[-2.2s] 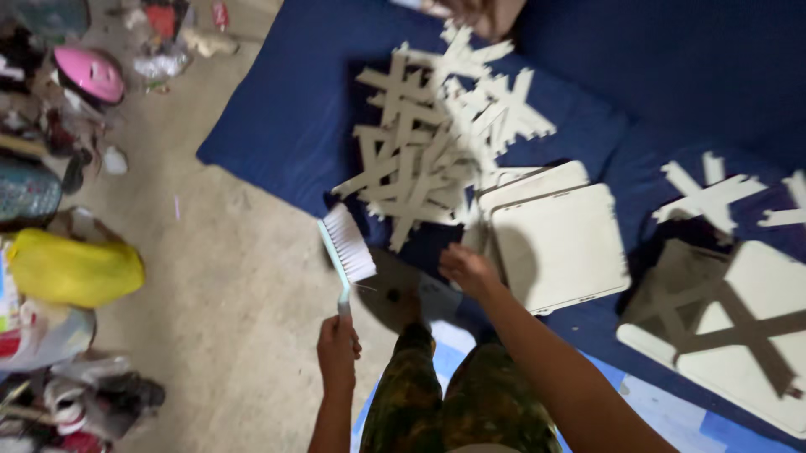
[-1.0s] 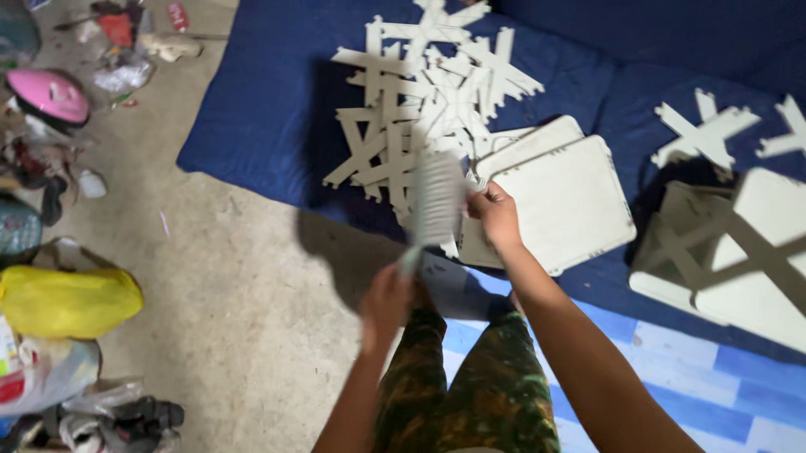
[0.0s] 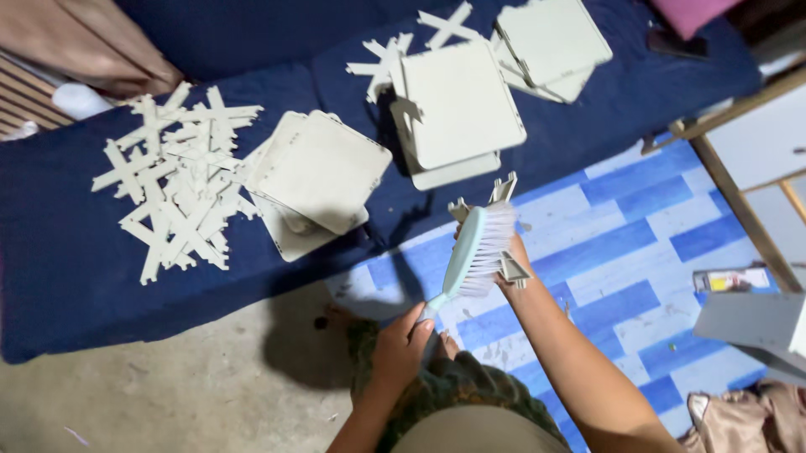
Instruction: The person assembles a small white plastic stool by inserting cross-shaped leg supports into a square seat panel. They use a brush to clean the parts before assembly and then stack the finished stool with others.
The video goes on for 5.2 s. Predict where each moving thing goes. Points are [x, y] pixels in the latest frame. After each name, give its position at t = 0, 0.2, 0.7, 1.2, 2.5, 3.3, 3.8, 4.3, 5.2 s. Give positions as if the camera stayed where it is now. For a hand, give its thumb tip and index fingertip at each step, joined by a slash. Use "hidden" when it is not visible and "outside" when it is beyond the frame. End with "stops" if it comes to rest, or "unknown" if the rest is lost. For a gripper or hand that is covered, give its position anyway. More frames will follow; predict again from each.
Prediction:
light blue hand brush: [471, 258] [471, 239] [399, 208] [431, 242] [503, 246] [327, 169] [351, 157] stops
partly assembled white plastic stool: [453, 113] [453, 113] [453, 113] [453, 113] [453, 113] [453, 113] [453, 113] [453, 113] [434, 152]
white plastic cross support: [489, 233] [494, 247] [457, 247] [480, 234] [559, 213] [507, 189] [550, 106] [508, 102] [507, 107]
left hand: [430, 321]/[424, 303] [432, 307]/[424, 290] [380, 282]/[373, 270] [388, 298]/[382, 288] [464, 302]/[455, 284] [341, 192]/[323, 181] [541, 131]/[546, 86] [509, 102]/[509, 109] [510, 102]/[507, 111]
right hand: [485, 214]/[465, 213] [518, 219]/[474, 216] [461, 234]/[433, 215] [512, 196]/[461, 195] [601, 190]/[547, 171] [518, 156]/[499, 154] [531, 102]/[520, 116] [539, 149]/[527, 150] [521, 150]/[510, 154]

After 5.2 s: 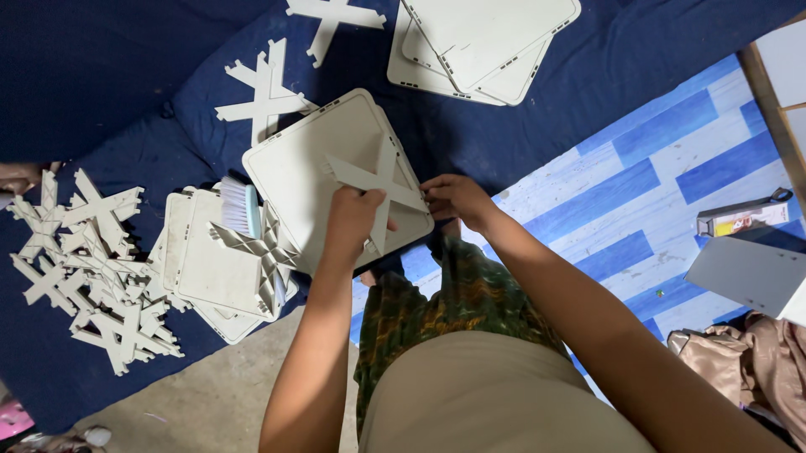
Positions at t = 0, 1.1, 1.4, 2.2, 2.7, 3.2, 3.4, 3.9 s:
partly assembled white plastic stool: [334, 186] [332, 185] [328, 186] [325, 190] [345, 187] [360, 189] [362, 195] [358, 201]
white plastic cross support: [380, 186] [387, 179] [385, 182] [383, 185] [337, 233] [322, 261] [300, 272] [300, 274]
left hand: [380, 188]/[384, 188] [392, 181]/[395, 186] [390, 183]/[396, 194] [391, 188]/[392, 171] [341, 239]/[338, 202] [306, 266]/[316, 240] [254, 287]/[206, 269] [306, 283]/[295, 265]
right hand: [433, 188]/[422, 188] [417, 195]/[412, 188] [415, 207]/[411, 189] [413, 231]/[409, 197] [400, 156]/[409, 145] [392, 202]/[371, 176] [387, 213]/[374, 197] [378, 214]/[366, 208]

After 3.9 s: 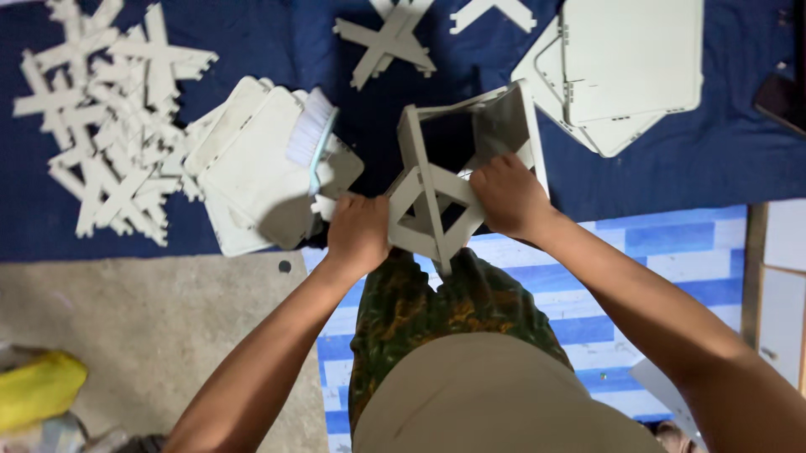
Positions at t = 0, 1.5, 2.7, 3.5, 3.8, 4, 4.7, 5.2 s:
partly assembled white plastic stool: [463, 176] [468, 135] [518, 144] stops
white plastic cross support: [384, 220] [541, 152] hidden hidden hidden [562, 172] [562, 172] hidden
white plastic cross support: hidden outside [182, 174] [106, 165] [122, 139] [144, 140] [289, 192] [320, 185]
left hand: [381, 231]/[381, 210] [41, 271]/outside [210, 198]/[188, 199] [146, 196]/[153, 190] [117, 201]/[152, 185] [127, 208]/[167, 193] [248, 229]/[281, 233] [222, 212]/[227, 216]
right hand: [491, 196]/[483, 186] [508, 183]/[511, 169] [429, 268]/[436, 263] [414, 264]/[422, 257] [372, 249]/[380, 236] [343, 249]/[349, 234] [312, 223]/[311, 215] [339, 202]/[345, 202]

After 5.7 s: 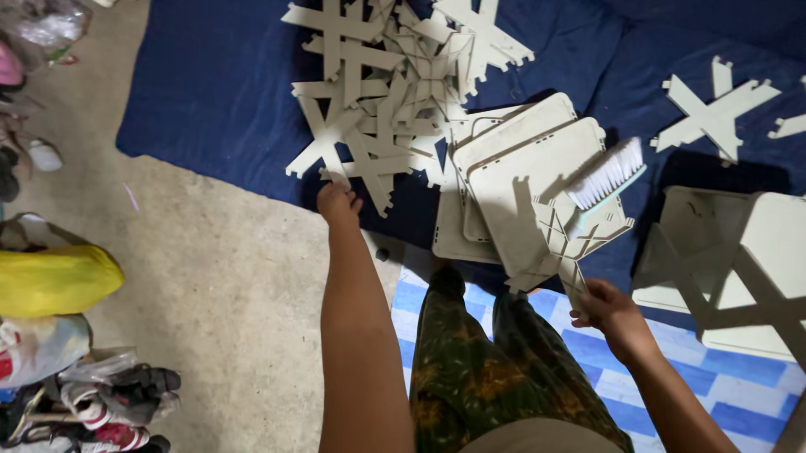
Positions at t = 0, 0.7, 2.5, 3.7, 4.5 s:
white plastic cross support: [562, 252] [588, 274] [523, 52] [523, 52] hidden
white plastic cross support: [324, 138] [324, 138] [634, 195] [551, 66] [551, 66]
white plastic cross support: [426, 73] [426, 73] [426, 73] [449, 68] [552, 108]
left hand: [340, 177]/[342, 177] [359, 188]/[365, 185] [446, 213]/[446, 221] [438, 116]/[421, 106] [507, 179]/[533, 170]
right hand: [584, 292]/[576, 285] [606, 316]/[598, 308] [636, 220]/[632, 214] [629, 323]/[619, 316] [627, 277]/[610, 261]

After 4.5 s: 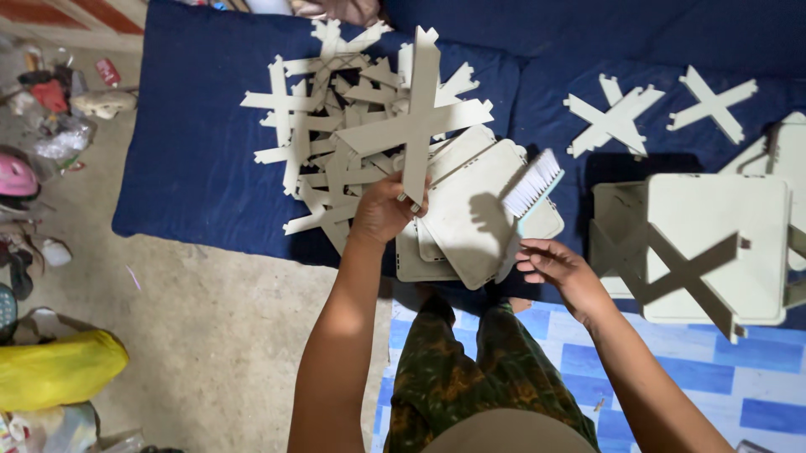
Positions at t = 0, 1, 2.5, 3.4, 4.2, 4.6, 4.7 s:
white plastic cross support: [419, 123] [561, 248] [536, 287] [480, 276] [490, 297] [485, 276] [479, 264]
white plastic cross support: hidden hidden [346, 194] [345, 203] [366, 199] [384, 196] [381, 193]
left hand: [396, 186]/[422, 176] [515, 278]/[539, 285] [355, 232]/[353, 232] [444, 285]/[449, 278] [393, 234]/[384, 235] [397, 235]/[392, 235] [388, 231]/[382, 226]
right hand: [536, 256]/[524, 246] [558, 262]/[551, 261] [542, 302]/[543, 300] [500, 290]/[501, 286] [505, 318]/[510, 317] [499, 291]/[505, 291] [490, 278]/[494, 277]

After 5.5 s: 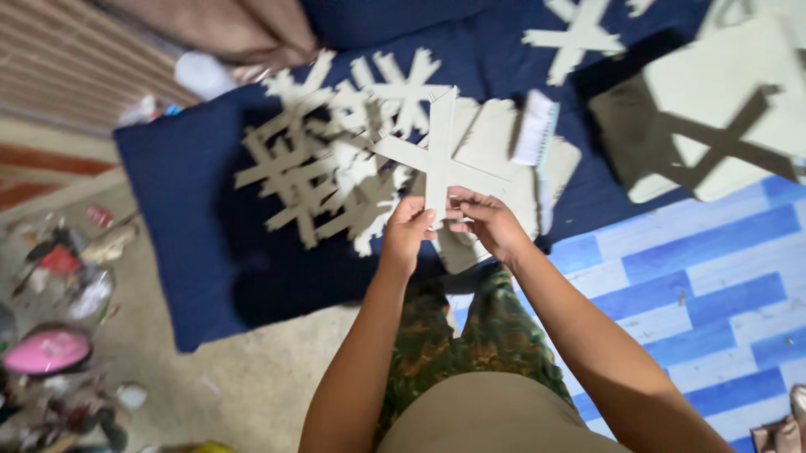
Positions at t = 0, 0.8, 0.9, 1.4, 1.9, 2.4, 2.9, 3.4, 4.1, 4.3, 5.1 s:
white plastic cross support: [441, 166] [607, 158] [615, 155] [619, 158] [597, 152] [553, 176] [526, 167] [495, 163] [493, 161] [495, 164] [506, 172]
white plastic cross support: [437, 161] [612, 155] [621, 152] [635, 152] [380, 191] [410, 187] stops
white plastic cross support: [310, 194] [310, 194] [310, 194] [310, 194] [310, 194] [298, 171] [284, 204] [268, 275] [273, 260] [286, 250] [261, 257]
left hand: [431, 213]/[433, 206] [581, 209]/[577, 203] [590, 207]/[585, 201] [599, 204]/[594, 202] [380, 206]/[374, 210] [322, 207]/[315, 206] [347, 220]/[344, 220] [337, 269]/[335, 267] [354, 237]/[355, 236] [368, 232]/[367, 231] [332, 246]/[332, 243]
right hand: [464, 205]/[450, 195] [617, 187]/[602, 177] [625, 185]/[609, 176] [625, 182]/[610, 176] [604, 179]/[593, 171] [568, 202]/[563, 192] [540, 192]/[534, 178] [515, 185]/[511, 177] [510, 186]/[510, 178] [511, 188]/[514, 180] [522, 193]/[524, 181]

